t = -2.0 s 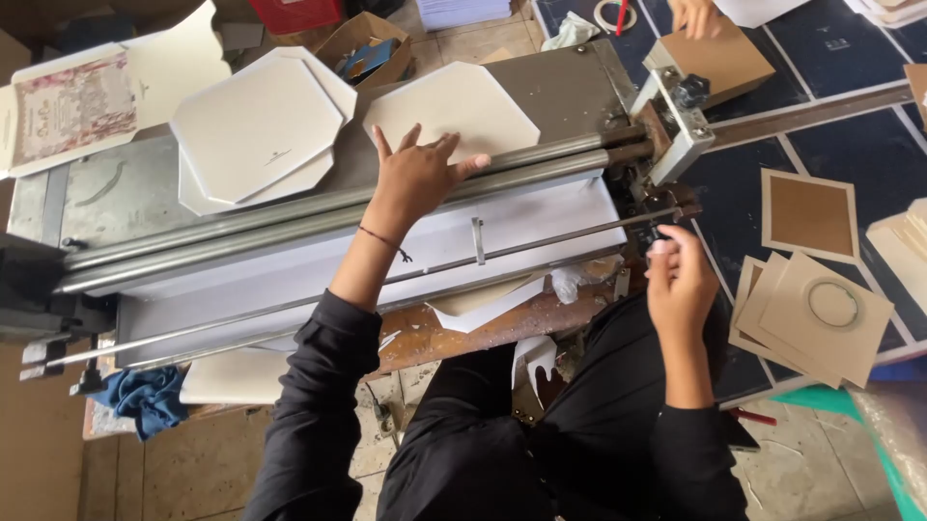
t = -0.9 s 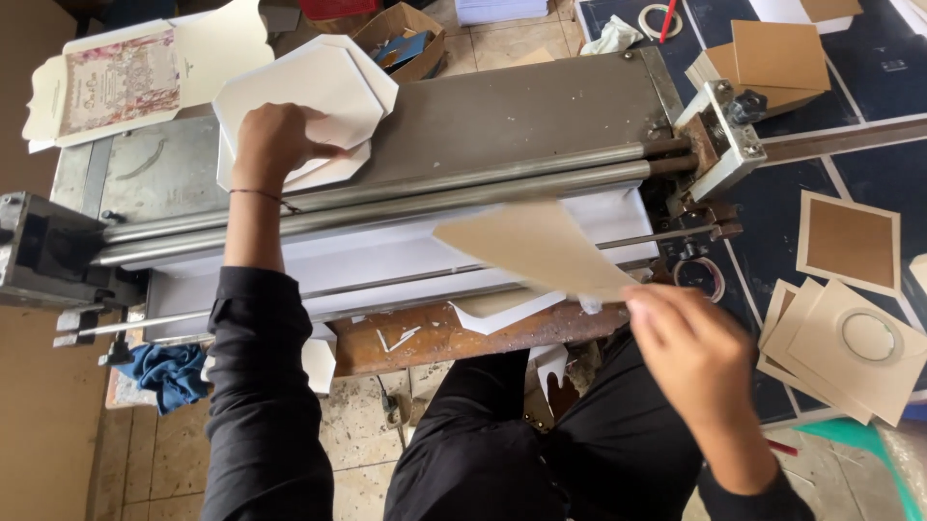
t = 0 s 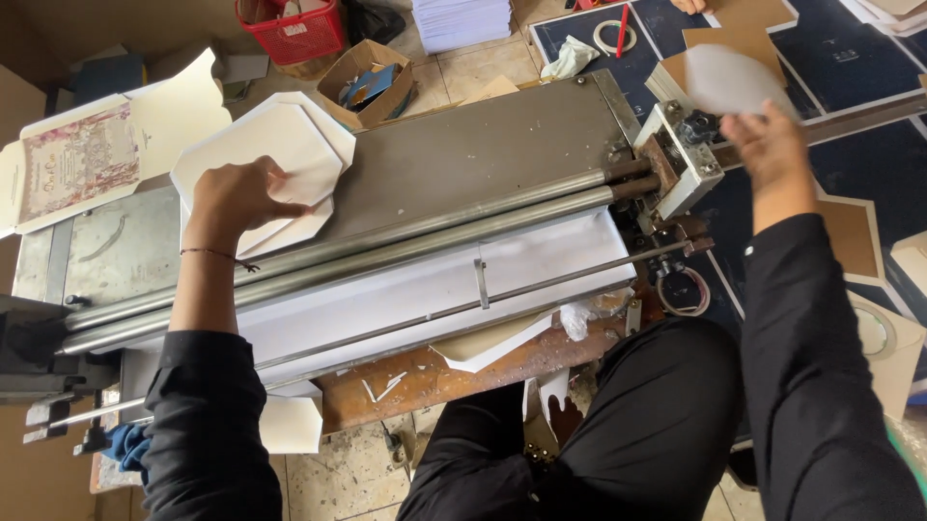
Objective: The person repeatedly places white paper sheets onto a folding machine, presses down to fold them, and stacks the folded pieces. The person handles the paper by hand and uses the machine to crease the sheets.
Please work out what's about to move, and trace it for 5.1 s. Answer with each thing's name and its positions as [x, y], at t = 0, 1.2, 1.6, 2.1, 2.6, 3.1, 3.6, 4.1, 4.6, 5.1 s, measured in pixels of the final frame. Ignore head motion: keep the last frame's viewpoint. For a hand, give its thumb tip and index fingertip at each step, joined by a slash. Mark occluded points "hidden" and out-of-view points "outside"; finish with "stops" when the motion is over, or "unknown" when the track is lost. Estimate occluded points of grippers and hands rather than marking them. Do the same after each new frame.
octagonal cream and white paper sheet: [736, 81] [672, 112] [672, 112] [672, 112] [672, 112] [672, 112] hidden hidden hidden hidden
octagonal cream and white paper sheet: [261, 159] [361, 132] [408, 138] [444, 189] [471, 279] [510, 281] [747, 204] [849, 154] [791, 87] [717, 74]
octagonal cream and white paper sheet: hidden [245, 174] [245, 174] [245, 174] [245, 174] [254, 164] [348, 123] [409, 127] stops
left hand: [312, 212]/[278, 182] [382, 163]/[393, 169] [438, 151]/[423, 157] [450, 185]/[445, 192] [333, 162]/[325, 156] [313, 204]/[283, 178] [366, 147]/[370, 157] [428, 177]/[419, 137] [429, 177]/[409, 120] [440, 175]/[410, 118]
right hand: [764, 103]/[769, 104] [710, 267]/[725, 239] [705, 255]/[712, 240] [555, 277]/[552, 259] [522, 312]/[508, 311] [646, 305]/[645, 322] [825, 311]/[830, 325] [828, 240]/[843, 241] [798, 117]/[811, 115] [737, 159]/[778, 158]

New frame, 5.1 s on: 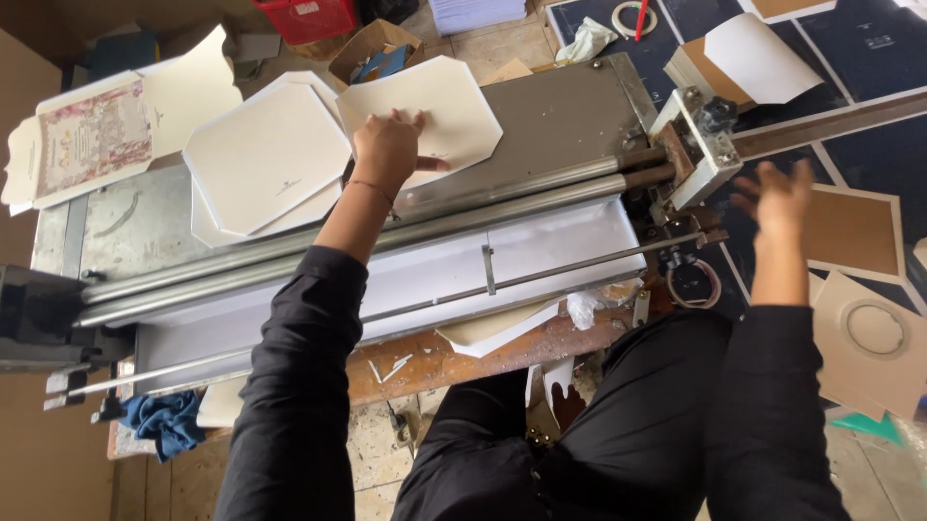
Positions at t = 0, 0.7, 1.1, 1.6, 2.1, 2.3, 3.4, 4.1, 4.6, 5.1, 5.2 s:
octagonal cream and white paper sheet: [420, 119] [464, 173] [479, 256] [498, 328] [724, 173] [786, 196] [856, 186] [852, 186] [831, 180] [823, 180] [820, 177]
octagonal cream and white paper sheet: [268, 156] [268, 156] [268, 156] [268, 152] [264, 146] [275, 139] [464, 196] [449, 202] [444, 203] stops
left hand: [452, 170]/[422, 109] [486, 178]/[470, 168] [368, 165]/[344, 168] [316, 202]/[255, 200] [285, 179]/[267, 190] [264, 178]/[270, 135] [501, 254]/[492, 188] [521, 257]/[477, 189] [517, 256]/[472, 190] stops
right hand: [765, 160]/[809, 160] [599, 290]/[604, 257] [510, 298]/[498, 287] [547, 355]/[545, 350] [737, 258]/[751, 245] [757, 267]/[774, 280] [783, 274]/[796, 276] [784, 274]/[795, 279] [786, 272]/[797, 276] stops

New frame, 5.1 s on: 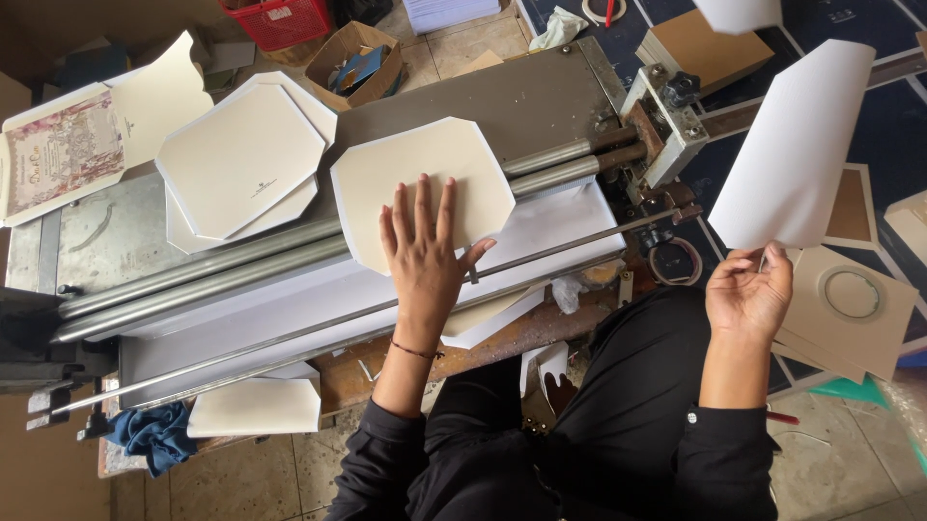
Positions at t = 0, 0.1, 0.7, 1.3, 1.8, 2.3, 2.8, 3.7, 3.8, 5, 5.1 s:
octagonal cream and white paper sheet: [794, 148] [790, 145] [794, 126] [669, 33] stops
octagonal cream and white paper sheet: [422, 194] [421, 192] [426, 187] [430, 185] [430, 182] [437, 169] [428, 131] [466, 257] [465, 270] [690, 191] [690, 193]
octagonal cream and white paper sheet: [239, 161] [239, 161] [239, 161] [239, 161] [239, 161] [239, 161] [239, 161] [239, 161] [239, 161] [325, 97] [372, 108]
left hand: [498, 240]/[449, 179] [497, 240]/[448, 179] [500, 236]/[452, 176] [504, 240]/[457, 176] [513, 244]/[462, 177] [513, 208]/[468, 156] [492, 142]/[452, 109] [319, 153]/[274, 135] [295, 149]/[256, 138] [331, 123]/[327, 149] [386, 134]/[387, 158]
right hand: [769, 241]/[778, 248] [770, 238]/[776, 243] [823, 150]/[822, 149] [747, 74]/[767, 89] [729, 208]/[756, 181] [658, 281]/[667, 252] [658, 284]/[663, 257] [504, 303]/[488, 293] [504, 312]/[493, 308] [723, 276]/[735, 284] [727, 277]/[740, 285]

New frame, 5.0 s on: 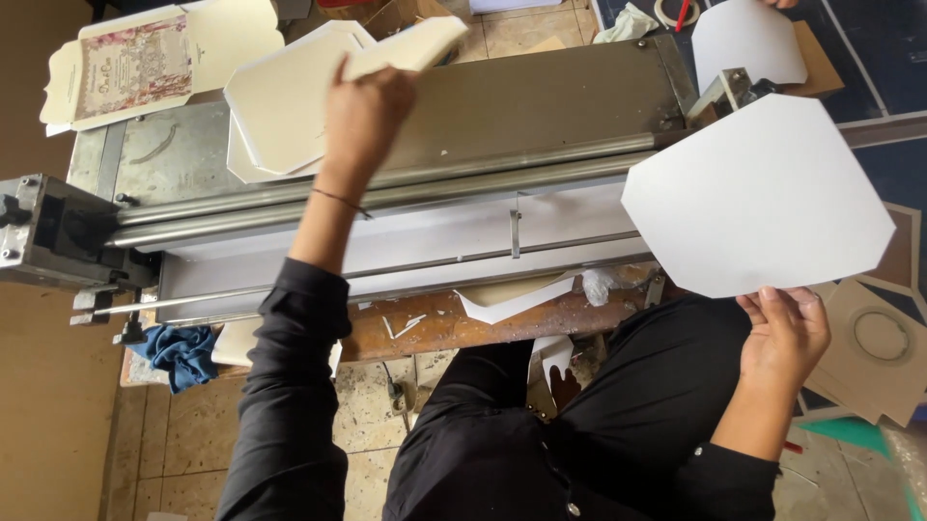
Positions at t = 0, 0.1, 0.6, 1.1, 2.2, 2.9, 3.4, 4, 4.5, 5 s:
octagonal cream and white paper sheet: [756, 197] [755, 200] [797, 220] [867, 161] [786, 50] stops
octagonal cream and white paper sheet: [406, 49] [450, 67] [509, 75] [513, 90] [514, 93] [523, 200] [535, 248] [718, 210] [759, 224] [796, 210]
octagonal cream and white paper sheet: [293, 101] [293, 101] [293, 101] [293, 101] [293, 101] [293, 101] [309, 97] [303, 94] [305, 90] [346, 95]
left hand: [409, 75]/[400, 101] [460, 94]/[456, 120] [496, 114]/[494, 103] [485, 128]/[489, 119] [488, 131]/[489, 121] [404, 132]/[397, 103] [351, 146]/[325, 122] [325, 124]/[329, 100] [321, 125]/[330, 100] [322, 138]/[350, 109]
right hand: [768, 289]/[778, 299] [771, 291]/[782, 301] [806, 306]/[822, 318] [914, 194]/[925, 192] [775, 217]/[800, 194] [558, 250]/[549, 254] [624, 283]/[604, 285] [769, 320]/[775, 335] [775, 319]/[785, 331] [795, 301]/[803, 317]

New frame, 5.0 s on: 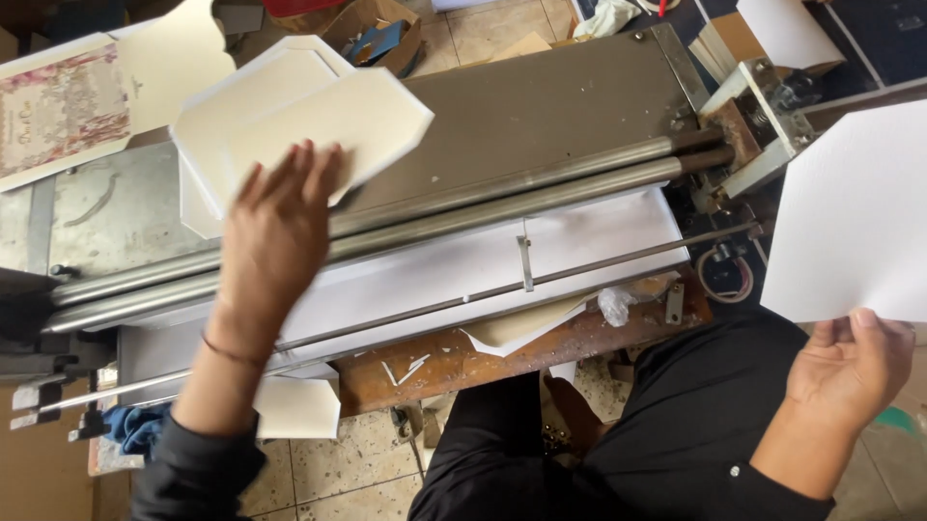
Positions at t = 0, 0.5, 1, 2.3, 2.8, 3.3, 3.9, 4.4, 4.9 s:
octagonal cream and white paper sheet: [862, 217] outside outside outside outside [911, 70] outside stops
octagonal cream and white paper sheet: [330, 133] [519, 162] [531, 148] [517, 146] [522, 144] [518, 145] [544, 144] [496, 110] [528, 180]
left hand: [307, 186]/[337, 149] [506, 244]/[543, 199] [506, 225]/[534, 194] [492, 226]/[523, 191] [496, 228]/[529, 191] [496, 229]/[528, 189] [549, 194]/[556, 180] [504, 149]/[485, 106] [485, 174]/[459, 141]
right hand: [860, 314]/[871, 331] [901, 323]/[901, 305] [904, 309]/[900, 300] outside outside [848, 121]/[841, 119] [826, 229]/[783, 264] [821, 230]/[774, 252] [614, 281]/[619, 260]

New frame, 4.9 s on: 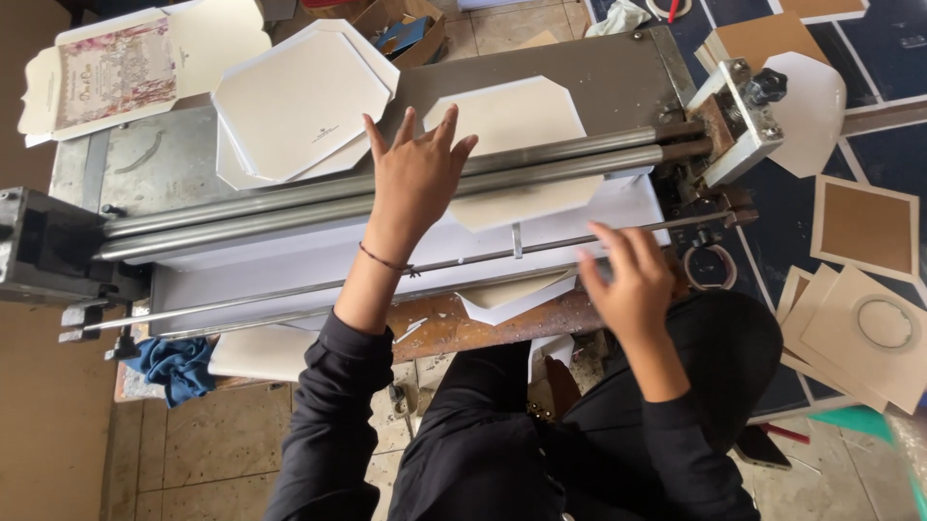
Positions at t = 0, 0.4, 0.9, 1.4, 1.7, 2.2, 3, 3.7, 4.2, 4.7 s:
octagonal cream and white paper sheet: [511, 149] [526, 228] [588, 243] [823, 166] [832, 158] [842, 158] [843, 206] [895, 24] [798, 21] [798, 21]
octagonal cream and white paper sheet: [300, 106] [300, 106] [300, 98] [295, 96] [299, 81] [463, 142] [514, 138] [519, 137] [513, 137] [527, 121]
left hand: [474, 140]/[455, 113] [361, 127]/[334, 103] [352, 149]/[321, 107] [335, 139]/[341, 104] [320, 100]/[331, 101] [478, 189]/[512, 154] [573, 202]/[567, 143] [594, 213]/[569, 139] [596, 218]/[566, 139] [583, 179]/[542, 109]
right hand: [586, 248]/[590, 228] [552, 270]/[538, 267] [708, 263]/[704, 275] [809, 255]/[830, 266] [806, 255]/[827, 265] [806, 258]/[824, 267] [853, 267]/[861, 280] outside [817, 151]/[842, 138] [764, 235]/[803, 216]

